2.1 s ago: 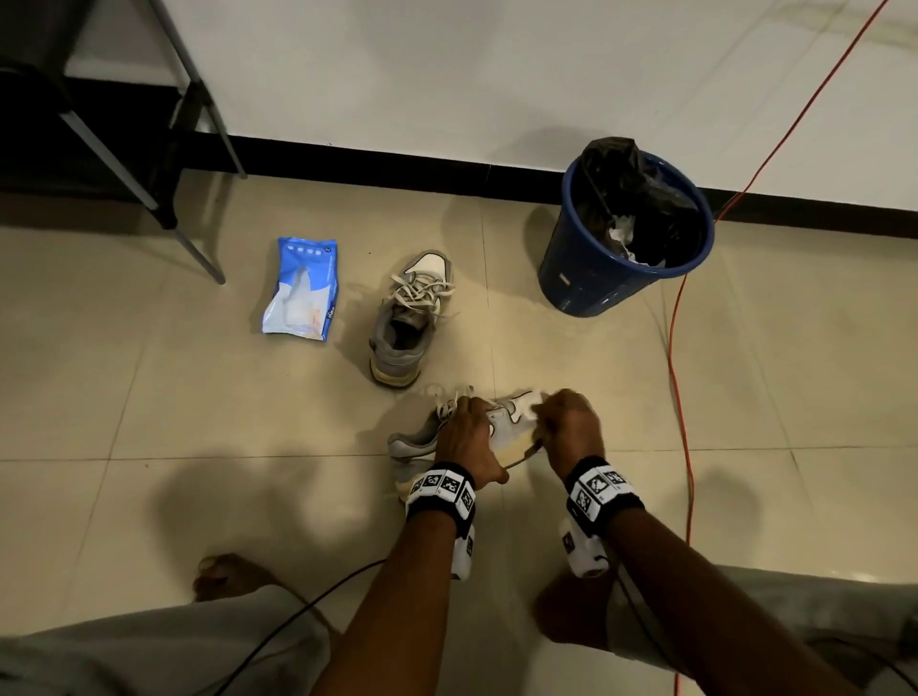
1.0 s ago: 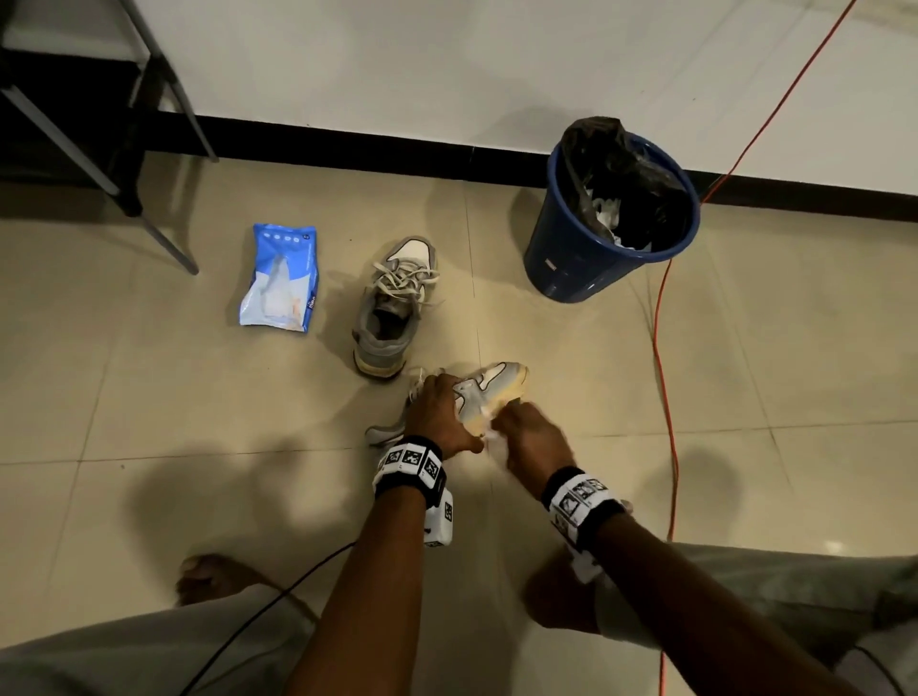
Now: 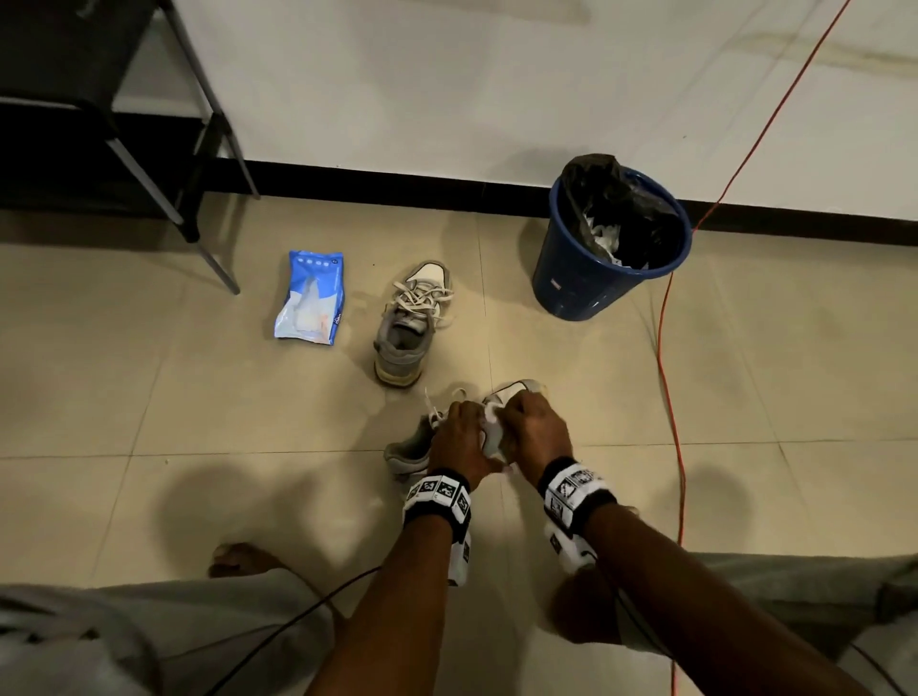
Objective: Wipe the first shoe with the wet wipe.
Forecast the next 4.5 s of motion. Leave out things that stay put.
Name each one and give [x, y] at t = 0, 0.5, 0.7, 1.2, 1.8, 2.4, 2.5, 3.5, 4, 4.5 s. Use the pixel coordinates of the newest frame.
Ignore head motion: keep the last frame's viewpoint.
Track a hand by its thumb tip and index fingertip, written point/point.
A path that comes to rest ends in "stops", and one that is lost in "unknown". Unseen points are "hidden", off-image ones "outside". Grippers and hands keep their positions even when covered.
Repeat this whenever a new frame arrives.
grey and white sneaker: [459, 436] [463, 448] [463, 443] [462, 424] [460, 434] [471, 467] [477, 465] [470, 465] stops
white wet wipe: [493, 420] [512, 423] [520, 427] [497, 443] [496, 432] [518, 434] [542, 417] [512, 433] [492, 423] [507, 421]
left hand: [513, 473]/[480, 419] [520, 482]/[486, 425] [515, 475]/[482, 422] [495, 453]/[465, 409] [506, 448]/[480, 419] [533, 491]/[510, 454] [536, 496]/[508, 457] [519, 483]/[509, 462] [507, 477]/[502, 460] [504, 488]/[500, 465]
right hand: [505, 433]/[507, 425] [530, 459]/[516, 444] [537, 446]/[522, 437] [523, 446]/[506, 444] [506, 442]/[497, 437] [534, 461]/[528, 450] [554, 437]/[546, 427] [535, 452]/[526, 440] [515, 456]/[511, 451] [521, 444]/[521, 442]

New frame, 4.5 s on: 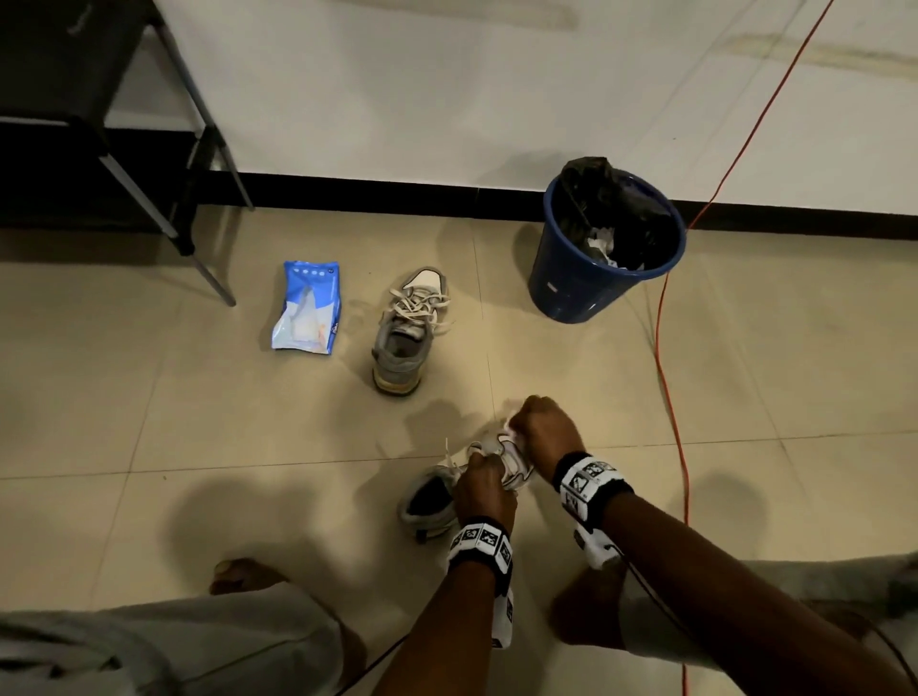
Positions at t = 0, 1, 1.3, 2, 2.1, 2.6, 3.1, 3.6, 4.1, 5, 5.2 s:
grey and white sneaker: [470, 476] [478, 420] [463, 421] [466, 434] [468, 435] [481, 426] [502, 394] [502, 400] [507, 406] [503, 401] [495, 397]
white wet wipe: [509, 426] [554, 389] [540, 389] [522, 400] [514, 416] [537, 392] [558, 374] [539, 416] [558, 411] [551, 415] [543, 413]
left hand: [509, 494]/[503, 470] [536, 450]/[481, 399] [521, 451]/[476, 412] [527, 452]/[501, 417] [527, 451]/[508, 421] [530, 445]/[508, 420] [521, 444]/[509, 410] [546, 452]/[526, 430] [555, 466]/[531, 443] [550, 450]/[527, 419] [533, 447]/[501, 417]
right hand: [524, 449]/[524, 447] [554, 390]/[550, 378] [543, 388]/[538, 376] [556, 422]/[534, 400] [538, 442]/[520, 420] [560, 414]/[543, 396] [586, 389]/[567, 372] [561, 440]/[543, 425] [575, 431]/[562, 416] [577, 435]/[567, 420] [558, 430]/[546, 417]

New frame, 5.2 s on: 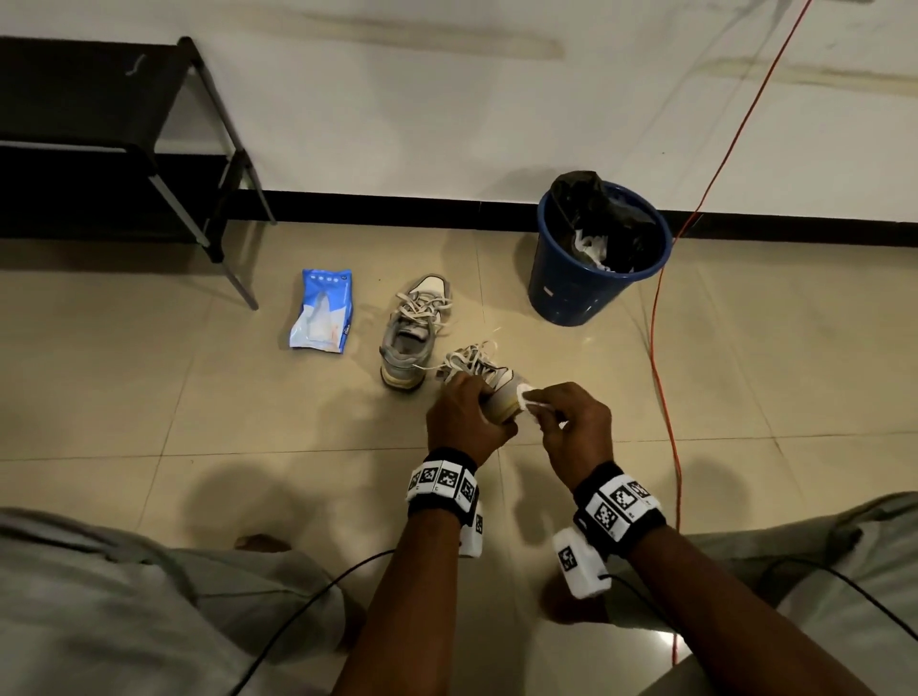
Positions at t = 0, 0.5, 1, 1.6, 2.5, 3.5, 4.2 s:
grey and white sneaker: [485, 383] [491, 394] [507, 415] [483, 384] [471, 381] [457, 385] [454, 380]
white wet wipe: [526, 396] [511, 401] [524, 426] [490, 394] [468, 399] [442, 395] [459, 391]
left hand: [519, 428]/[491, 402] [506, 444]/[492, 423] [497, 469]/[498, 437] [507, 425]/[489, 414] [487, 424]/[472, 409] [436, 426]/[431, 391] [444, 423]/[428, 383]
right hand: [540, 412]/[529, 400] [525, 411]/[516, 401] [530, 436]/[519, 426] [503, 402]/[498, 391] [487, 404]/[477, 399] [456, 405]/[450, 397] [470, 397]/[463, 391]

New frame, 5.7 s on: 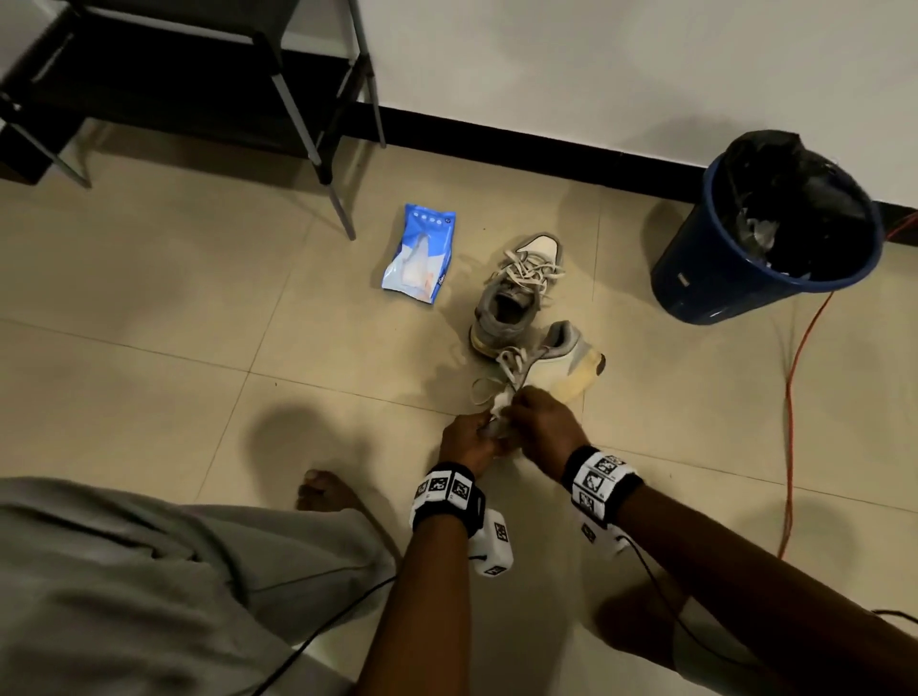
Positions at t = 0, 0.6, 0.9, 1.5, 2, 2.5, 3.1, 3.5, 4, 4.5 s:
grey and white sneaker: [545, 376] [546, 377] [545, 381] [542, 381] [544, 370] [550, 376] [558, 383] [572, 388] [567, 393] [560, 396]
white wet wipe: [503, 406] [506, 404] [533, 417] [541, 404] [523, 406] [543, 388] [577, 379] [540, 380] [563, 368] [591, 367]
left hand: [516, 442]/[504, 418] [523, 441]/[507, 412] [511, 439]/[497, 405] [504, 420]/[500, 405] [495, 413]/[503, 376] [509, 425]/[499, 387] [538, 414]/[513, 391] [538, 425]/[516, 395] stops
right hand: [519, 419]/[514, 415] [526, 427]/[517, 429] [548, 424]/[539, 417] [554, 413]/[549, 412] [532, 420]/[530, 413] [555, 399]/[551, 392] [584, 387]/[582, 378] [546, 396]/[545, 393] [575, 385]/[570, 378] [594, 389]/[593, 378]

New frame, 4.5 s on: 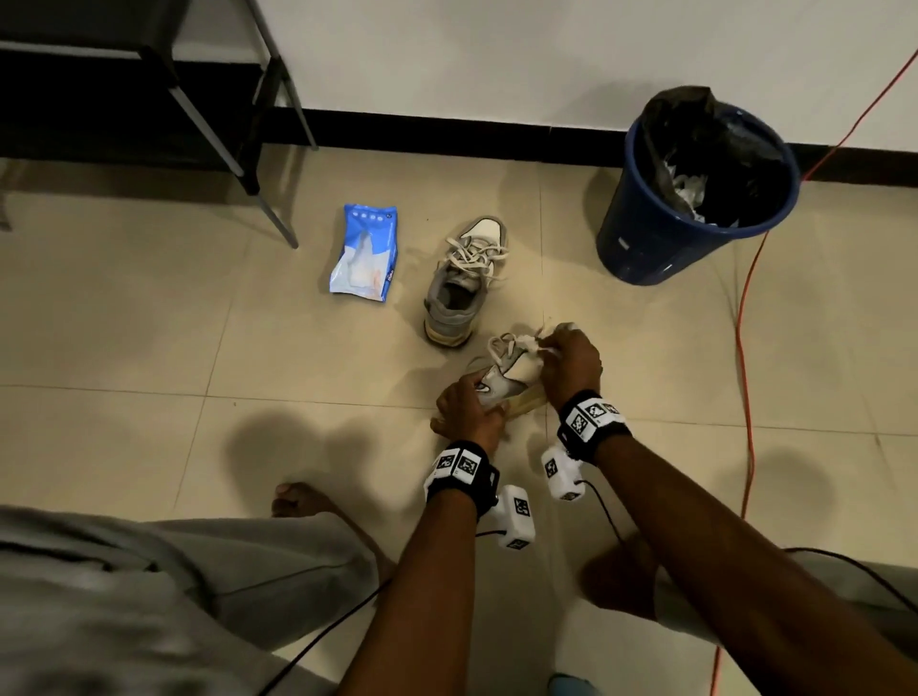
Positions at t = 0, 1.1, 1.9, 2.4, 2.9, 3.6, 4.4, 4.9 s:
grey and white sneaker: [516, 375] [522, 374] [531, 372] [531, 369] [531, 370] [539, 337] [545, 349] [528, 386]
white wet wipe: [542, 342] [562, 378] [546, 375] [547, 337] [576, 326] [581, 332] [588, 339] [578, 363]
left hand: [505, 406]/[480, 379] [501, 398]/[478, 373] [535, 410]/[523, 332] [538, 417]/[511, 356] [542, 420]/[511, 351] [560, 387]/[511, 340] [556, 411]/[509, 361] [522, 440]/[484, 381]
right hand: [548, 362]/[545, 352] [564, 391]/[561, 381] [554, 384]/[557, 379] [549, 358]/[549, 354] [585, 347]/[582, 337] [569, 372]/[563, 359] [598, 369]/[601, 357] [579, 379]/[577, 365]

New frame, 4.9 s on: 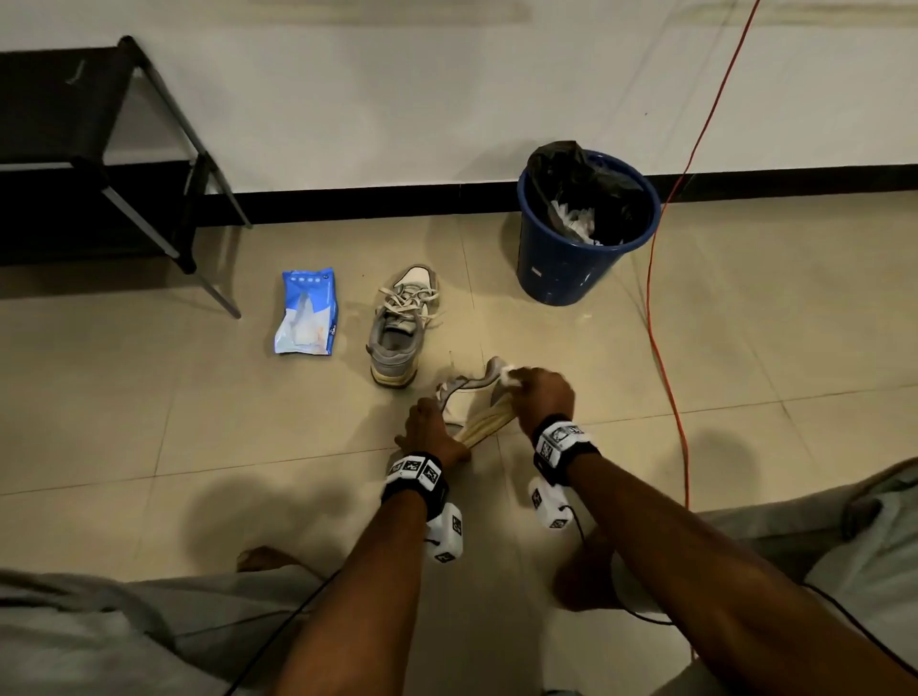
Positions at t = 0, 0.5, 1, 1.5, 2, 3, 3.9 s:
grey and white sneaker: [470, 408] [462, 416] [466, 412] [470, 418] [471, 414] [477, 411] [497, 407]
white wet wipe: [509, 377] [476, 385] [492, 391] [507, 397] [522, 402] [523, 406] [534, 376]
left hand: [473, 458]/[431, 410] [488, 461]/[446, 412] [480, 450]/[443, 409] [490, 444]/[451, 409] [486, 451]/[450, 405] [477, 454]/[448, 402] [500, 426]/[503, 402]
right hand: [512, 391]/[509, 380] [491, 406]/[487, 401] [507, 425]/[503, 420] [516, 415]/[513, 402] [529, 431]/[521, 422] [532, 429]/[524, 423] [543, 384]/[534, 375]

